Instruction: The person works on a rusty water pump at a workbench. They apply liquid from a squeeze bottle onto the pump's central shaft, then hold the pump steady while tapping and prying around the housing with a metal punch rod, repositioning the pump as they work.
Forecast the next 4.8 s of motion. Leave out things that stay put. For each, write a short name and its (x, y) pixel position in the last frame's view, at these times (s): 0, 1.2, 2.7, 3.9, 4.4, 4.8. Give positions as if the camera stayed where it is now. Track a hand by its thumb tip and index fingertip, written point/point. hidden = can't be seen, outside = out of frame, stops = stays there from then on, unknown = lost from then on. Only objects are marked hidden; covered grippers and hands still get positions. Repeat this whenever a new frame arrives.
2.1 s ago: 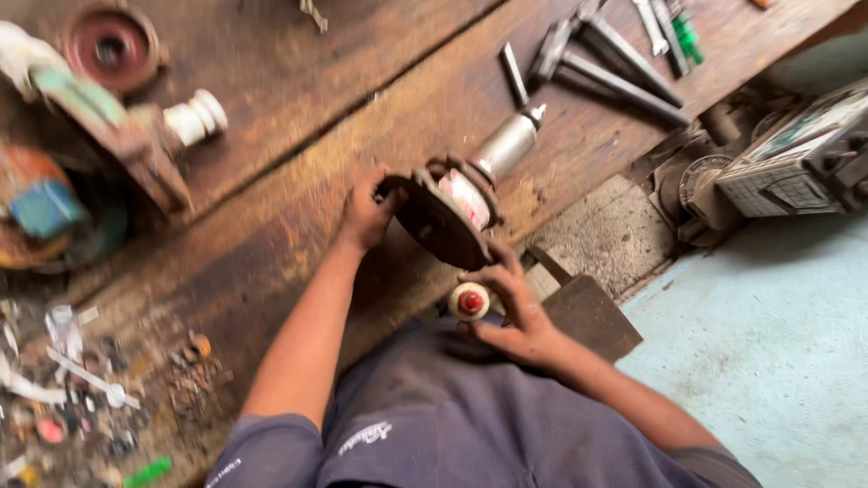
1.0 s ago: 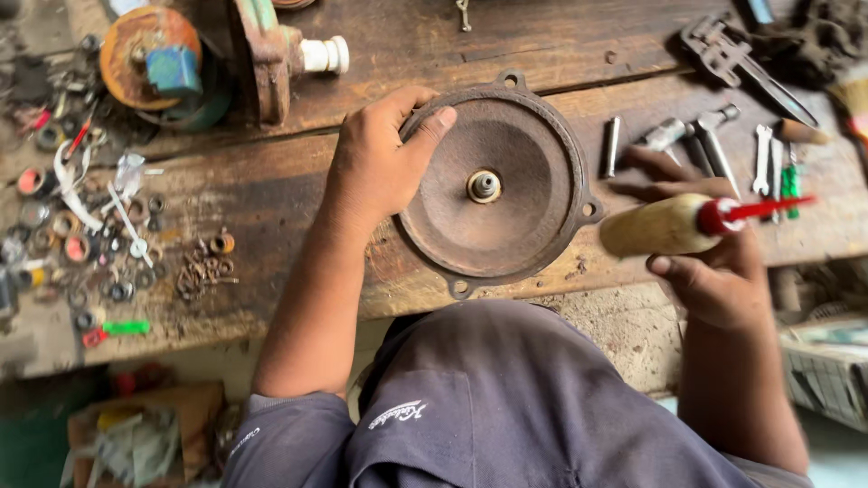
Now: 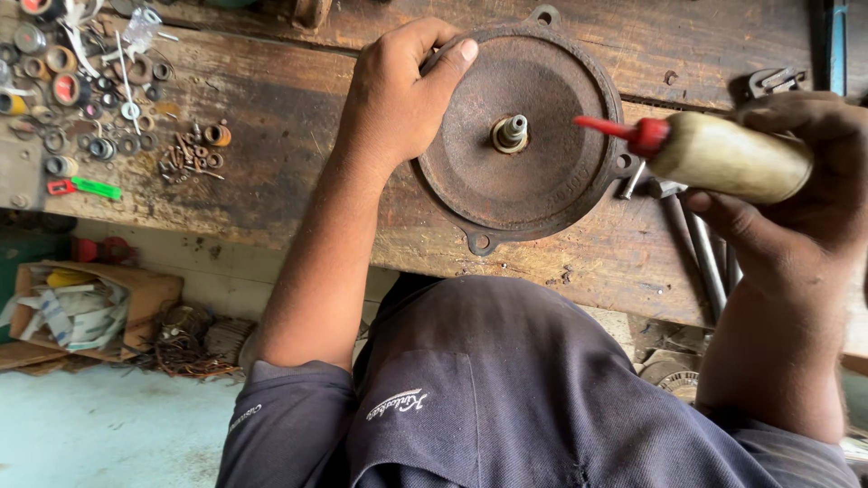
rusty water pump assembly with round flange and rotor: (513, 136) (522, 152) (477, 174) (426, 101) (496, 158) (498, 166)
cream squeeze bottle with red nozzle: (719, 156) (724, 168) (603, 174) (594, 173) (731, 152) (677, 154)
left hand: (470, 47)/(461, 48) (476, 68)/(465, 81) (443, 88)/(436, 80) (387, 25)/(378, 23) (448, 73)/(437, 78) (451, 85)/(439, 87)
right hand: (698, 193)/(778, 136) (727, 210)/(760, 154) (583, 193)/(647, 156) (577, 184)/(609, 154) (727, 193)/(795, 133) (664, 197)/(730, 128)

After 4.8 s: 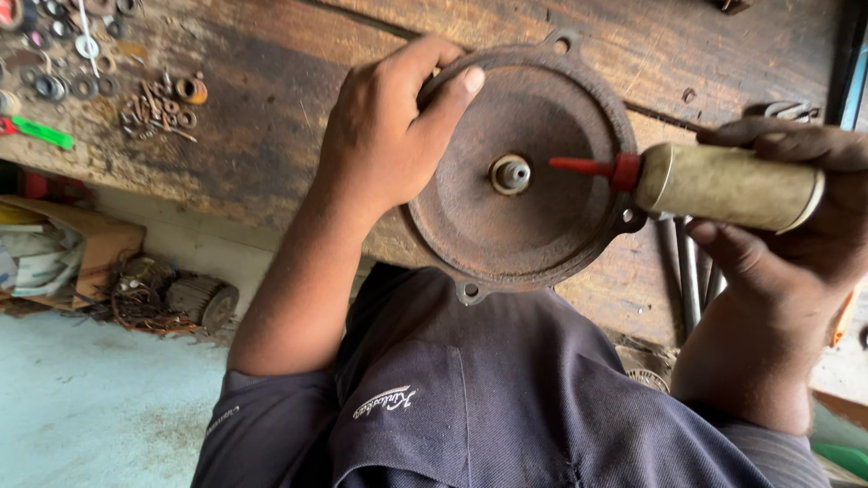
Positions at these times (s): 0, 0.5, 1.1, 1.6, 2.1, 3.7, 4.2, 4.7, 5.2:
rusty water pump assembly with round flange and rotor: (515, 171) (518, 176) (528, 164) (528, 161) (530, 161) (521, 165) (508, 187) (494, 210) (479, 234)
cream squeeze bottle with red nozzle: (716, 186) (703, 182) (691, 171) (689, 171) (690, 176) (680, 177) (666, 200) (664, 185) (625, 210)
left hand: (475, 72)/(460, 71) (482, 72)/(460, 75) (482, 70)/(464, 69) (480, 67)/(454, 92) (481, 68)/(462, 87) (480, 72)/(463, 78) unknown
right hand: (693, 230)/(778, 165) (676, 215)/(763, 147) (668, 206)/(756, 134) (668, 203)/(754, 129) (659, 207)/(742, 131) (662, 211)/(748, 127) (655, 224)/(743, 141) (648, 221)/(728, 137) (619, 247)/(681, 155)

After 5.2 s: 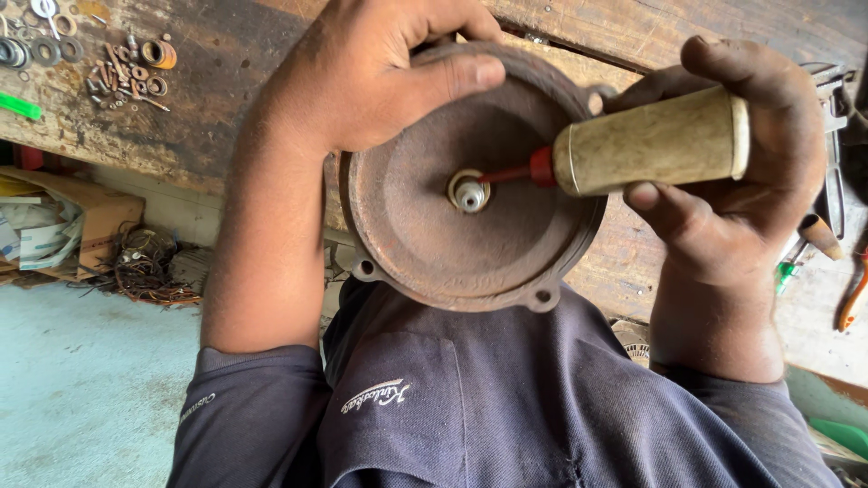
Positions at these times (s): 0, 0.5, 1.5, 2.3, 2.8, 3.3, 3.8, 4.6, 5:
rusty water pump assembly with round flange and rotor: (472, 183) (462, 242) (485, 245) (481, 251) (474, 246) (476, 244) (470, 243) (492, 219) (519, 203)
cream squeeze bottle with red nozzle: (640, 146) (654, 198) (587, 195) (587, 213) (539, 188) (629, 209) (626, 260) (603, 335) (644, 338)
left hand: (487, 74)/(478, 51) (547, 177)/(541, 145) (609, 135)/(586, 142) (611, 149)/(591, 135) (595, 150)/(604, 133) (604, 128)/(581, 120) (584, 115)/(558, 113) (547, 42)/(521, 56) (562, 25)/(525, 40)
right hand: (632, 191)/(711, 76) (653, 242)/(720, 111) (606, 260)/(578, 111) (556, 214)/(554, 153) (574, 253)/(504, 118) (642, 265)/(629, 131) (628, 293)/(676, 181) (591, 353)/(669, 335) (616, 343)/(732, 325)

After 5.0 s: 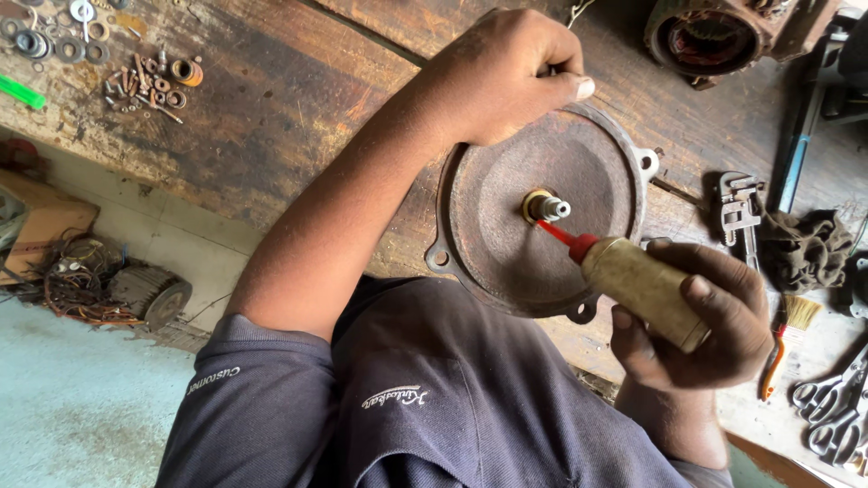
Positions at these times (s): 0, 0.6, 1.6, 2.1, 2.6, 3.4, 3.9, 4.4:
rusty water pump assembly with round flange and rotor: (542, 206) (531, 187) (522, 160) (524, 172) (491, 192) (442, 188) (463, 144) (483, 100)
cream squeeze bottle with red nozzle: (640, 289) (684, 218) (600, 191) (609, 201) (609, 201) (609, 201) (638, 176) (664, 153)
left hand: (589, 85)/(560, 92) (566, 94)/(545, 83) (542, 70)/(530, 60) (540, 78)/(525, 73) (541, 83)/(531, 72) (496, 95)/(489, 79) unknown
right hand: (616, 303)/(698, 273) (683, 238)/(701, 236) (581, 202)/(634, 184) (526, 254)/(553, 223) (473, 239)/(485, 192) (463, 234)/(484, 181) unknown

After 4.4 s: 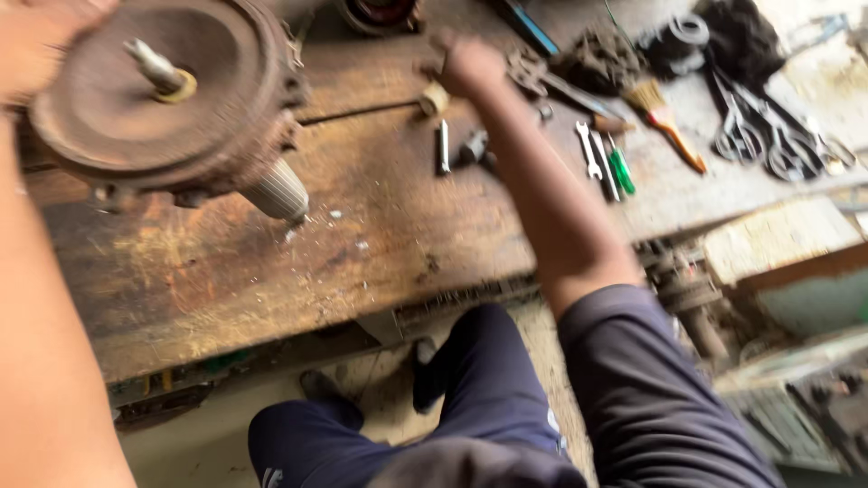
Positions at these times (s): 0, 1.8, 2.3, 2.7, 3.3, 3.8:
rusty water pump assembly with round flange and rotor: (190, 115) (234, 100) (218, 91) (208, 95) (207, 84) (206, 78)
cream squeeze bottle with red nozzle: (435, 96) hidden (420, 45) stops
left hand: (124, 8)/(120, 27) (142, 3)/(126, 20) outside/(121, 13) outside/(88, 4) outside outside
right hand: (423, 54)/(446, 17) (472, 45)/(509, 1) (257, 201)/(254, 164) (256, 199)/(265, 144) (257, 196)/(258, 137) (255, 192)/(255, 129)

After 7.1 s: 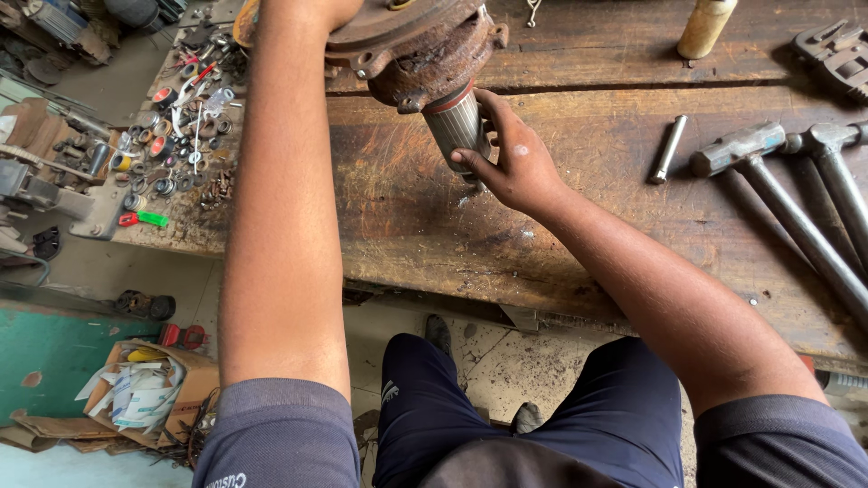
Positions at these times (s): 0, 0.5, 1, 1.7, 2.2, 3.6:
rusty water pump assembly with round flange and rotor: (427, 57) (427, 50) (480, 117) (441, 107) (486, 112) (505, 97)
pointed metal punch rod: hidden hidden outside outside outside (685, 292)
left hand: outside/(369, 4) outside (437, 7)/(422, 7) outside outside/(409, 35) outside/(432, 16)
right hand: (451, 159)/(475, 88) (452, 169)/(470, 98) (463, 241)/(490, 191) outside outside (733, 300)/(776, 267)

